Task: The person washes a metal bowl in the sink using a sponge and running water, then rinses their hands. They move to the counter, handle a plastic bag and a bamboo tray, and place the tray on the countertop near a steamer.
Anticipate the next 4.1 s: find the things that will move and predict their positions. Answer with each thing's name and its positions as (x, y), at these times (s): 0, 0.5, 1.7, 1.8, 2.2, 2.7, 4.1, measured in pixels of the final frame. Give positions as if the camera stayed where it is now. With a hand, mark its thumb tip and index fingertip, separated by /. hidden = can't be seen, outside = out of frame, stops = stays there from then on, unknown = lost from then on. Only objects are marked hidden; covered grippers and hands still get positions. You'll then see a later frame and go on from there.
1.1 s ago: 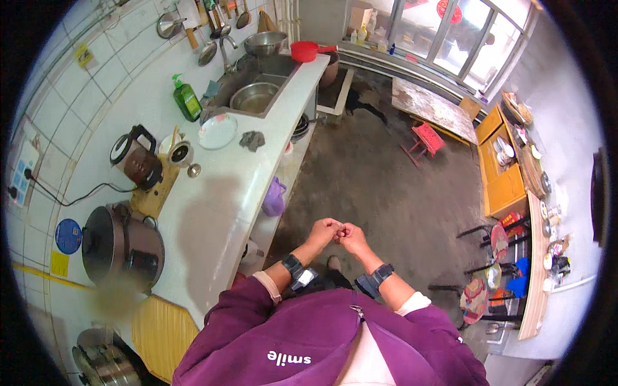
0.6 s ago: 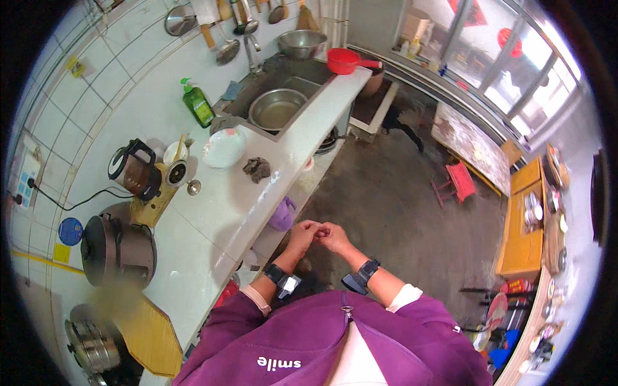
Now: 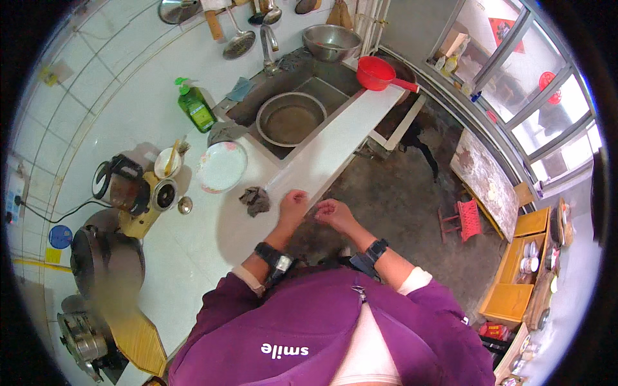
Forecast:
gray dishcloth: (255, 201) (253, 200) (244, 225) (245, 223) (278, 189) (317, 138) (309, 124)
left hand: (302, 198)/(300, 193) (259, 204)/(251, 194) (240, 235)/(226, 226) (245, 231)/(232, 220) (296, 198)/(277, 187) (335, 143)/(317, 133) (301, 123)/(298, 128)
right hand: (318, 217)/(318, 208) (320, 184)/(316, 180) (294, 203)/(290, 203) (293, 203)/(289, 203) (301, 186)/(297, 185) (335, 140)/(331, 139) (311, 122)/(308, 119)

